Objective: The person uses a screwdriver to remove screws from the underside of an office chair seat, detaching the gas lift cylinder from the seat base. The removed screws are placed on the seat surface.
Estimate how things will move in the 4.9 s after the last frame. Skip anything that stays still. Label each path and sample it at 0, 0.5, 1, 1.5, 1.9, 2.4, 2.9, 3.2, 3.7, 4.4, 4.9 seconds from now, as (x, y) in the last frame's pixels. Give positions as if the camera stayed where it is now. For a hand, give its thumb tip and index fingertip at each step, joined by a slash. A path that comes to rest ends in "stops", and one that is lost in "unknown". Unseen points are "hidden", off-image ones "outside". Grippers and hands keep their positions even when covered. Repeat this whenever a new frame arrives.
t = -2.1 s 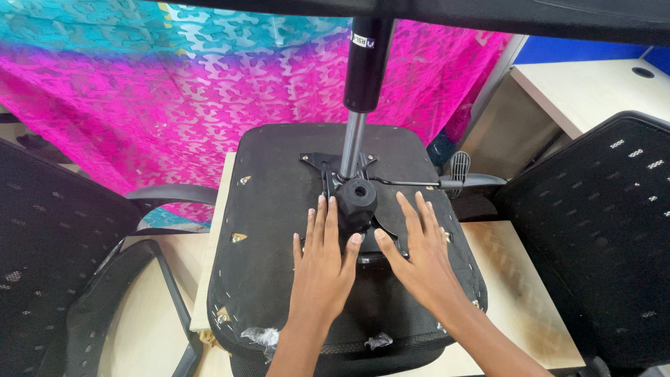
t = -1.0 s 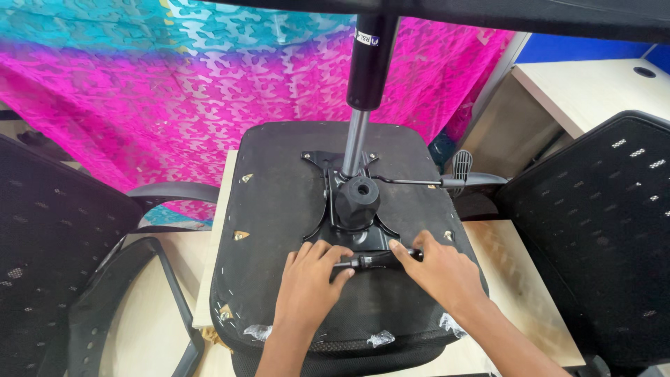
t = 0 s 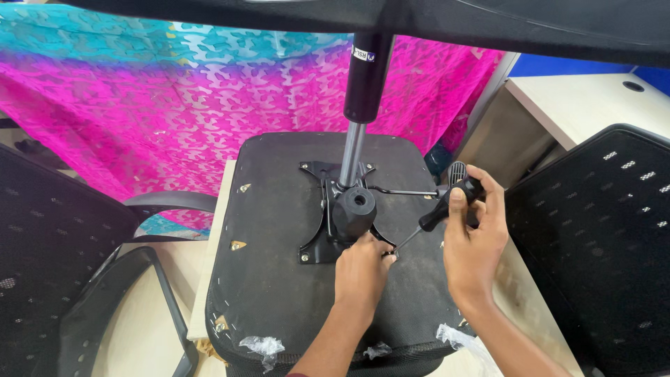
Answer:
black-handled screwdriver: (433, 218) (428, 214) (426, 211) (421, 214) (422, 212) (420, 214) (422, 213) (418, 214) (425, 199) (418, 210) (423, 204)
left hand: (393, 257)/(389, 248) (393, 254)/(388, 250) (393, 253)/(386, 251) (394, 253)/(387, 249) (393, 254)/(386, 250) (394, 256)/(388, 251) (393, 255)/(388, 252) (398, 253)/(390, 241) (428, 209)/(414, 173) (432, 211)/(413, 184) (441, 218)/(429, 175)
right hand: (453, 190)/(468, 172) (433, 189)/(455, 168) (444, 185)/(454, 156) (440, 178)/(443, 158) (439, 179)/(443, 159) (431, 179)/(439, 160) (445, 175)/(458, 146) (436, 177)/(443, 156) (441, 185)/(452, 154) (428, 185)/(440, 158) (441, 183)/(456, 149)

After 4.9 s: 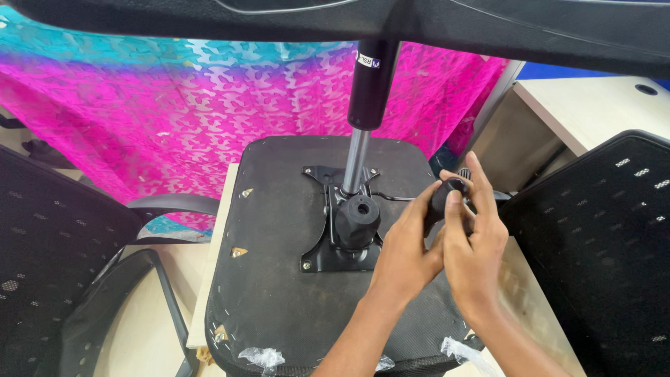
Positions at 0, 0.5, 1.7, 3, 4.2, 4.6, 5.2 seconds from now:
left hand: (450, 228)/(438, 184) (443, 222)/(434, 184) (444, 217)/(433, 187) (442, 218)/(428, 175) (439, 220)/(435, 180) (444, 221)/(437, 184) (447, 221)/(431, 181)
right hand: (451, 193)/(466, 157) (452, 191)/(455, 161) (443, 186)/(453, 161) (450, 186)/(465, 148) (452, 187)/(453, 156) (449, 189)/(459, 156) (445, 187)/(463, 152)

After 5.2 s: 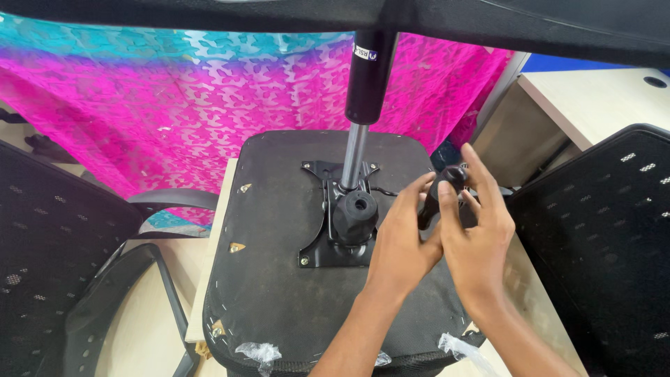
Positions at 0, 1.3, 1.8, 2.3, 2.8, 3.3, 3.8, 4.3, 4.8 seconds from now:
right hand: (444, 185)/(463, 149) (447, 186)/(460, 156) (435, 189)/(454, 160) (447, 191)/(468, 151) (444, 182)/(459, 151) (437, 187)/(460, 152) (448, 188)/(472, 146) (456, 183)/(461, 153) (442, 181)/(455, 152)

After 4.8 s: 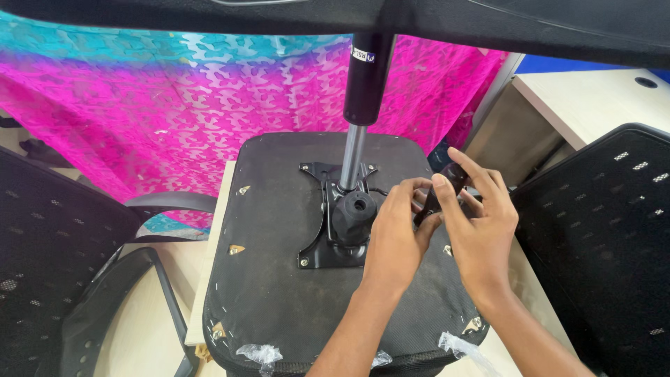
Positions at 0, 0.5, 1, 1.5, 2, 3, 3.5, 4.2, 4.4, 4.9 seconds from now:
black-handled screwdriver: (426, 213) (427, 208) (428, 207) (430, 208) (427, 209) (426, 209) (425, 216) (420, 218) (425, 218) (446, 206)
small silver screw: hidden hidden hidden hidden hidden hidden hidden (392, 252) (393, 254) (377, 263)
left hand: (440, 217)/(427, 186) (438, 213)/(427, 172) (442, 215)/(435, 180) (442, 217)/(437, 184) (440, 216)/(428, 188) (442, 216)/(430, 178) (434, 237)/(424, 202) (393, 258)/(391, 252) (396, 257)/(392, 253) (377, 277)/(383, 266)
right hand: (438, 180)/(451, 152) (441, 180)/(449, 150) (450, 181)/(449, 150) (455, 179)/(451, 155) (442, 180)/(449, 158) (446, 184)/(459, 152) (444, 190)/(454, 153) (430, 192)/(433, 166) (445, 189)/(447, 158) (483, 180)/(491, 153)

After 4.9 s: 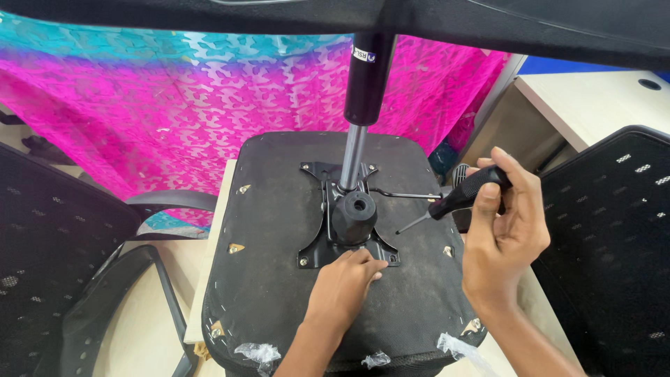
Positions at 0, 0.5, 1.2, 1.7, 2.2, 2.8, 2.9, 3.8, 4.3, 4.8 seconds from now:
black-handled screwdriver: (447, 205) (375, 217) (323, 230) (316, 227) (309, 221) (308, 226) (307, 226) (316, 215) (315, 227) (313, 233)
small silver screw: (378, 261) (360, 271) (360, 271) (360, 271) (360, 271) hidden hidden hidden hidden hidden
left hand: (378, 276)/(383, 265) (339, 270)/(330, 271) (305, 266)/(299, 261) (303, 265)/(298, 264) (304, 269)/(298, 259) (313, 267)/(297, 246) (313, 264)/(294, 234) (325, 225)/(307, 191) (327, 228)/(300, 195) (337, 225)/(301, 187)
right hand: (485, 179)/(493, 152) (401, 197)/(412, 168) (321, 212)/(324, 185) (307, 207)/(312, 180) (302, 194)/(295, 165) (309, 206)/(294, 176) (306, 204)/(291, 176) (315, 201)/(314, 160) (311, 218)/(313, 173) (308, 225)/(310, 181)

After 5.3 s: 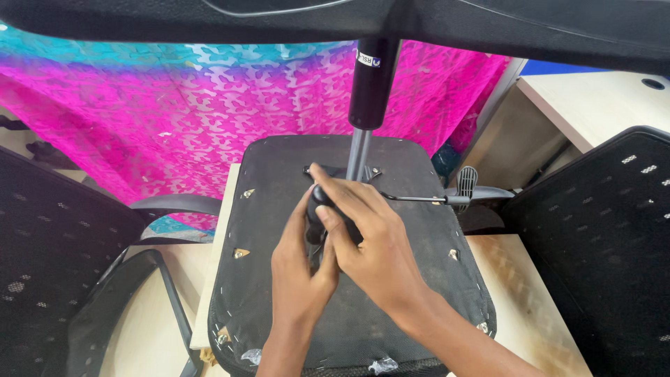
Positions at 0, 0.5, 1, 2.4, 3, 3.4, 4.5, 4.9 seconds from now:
black-handled screwdriver: (315, 226) (317, 220) (317, 227) (318, 230) (321, 221) (325, 214) (319, 230) (317, 230)
left hand: (336, 227)/(312, 189) (330, 227)/(311, 194) (334, 228)/(308, 202) (339, 221)/(307, 189) (338, 222)/(313, 195) (337, 218)/(320, 187) (337, 221)/(309, 191) (338, 220)/(308, 196)
right hand: (318, 211)/(314, 165) (322, 207)/(322, 155) (312, 218)/(321, 162) (315, 221)/(314, 176) (326, 207)/(327, 160) (336, 197)/(339, 149) (315, 221)/(316, 176) (314, 221)/(315, 175)

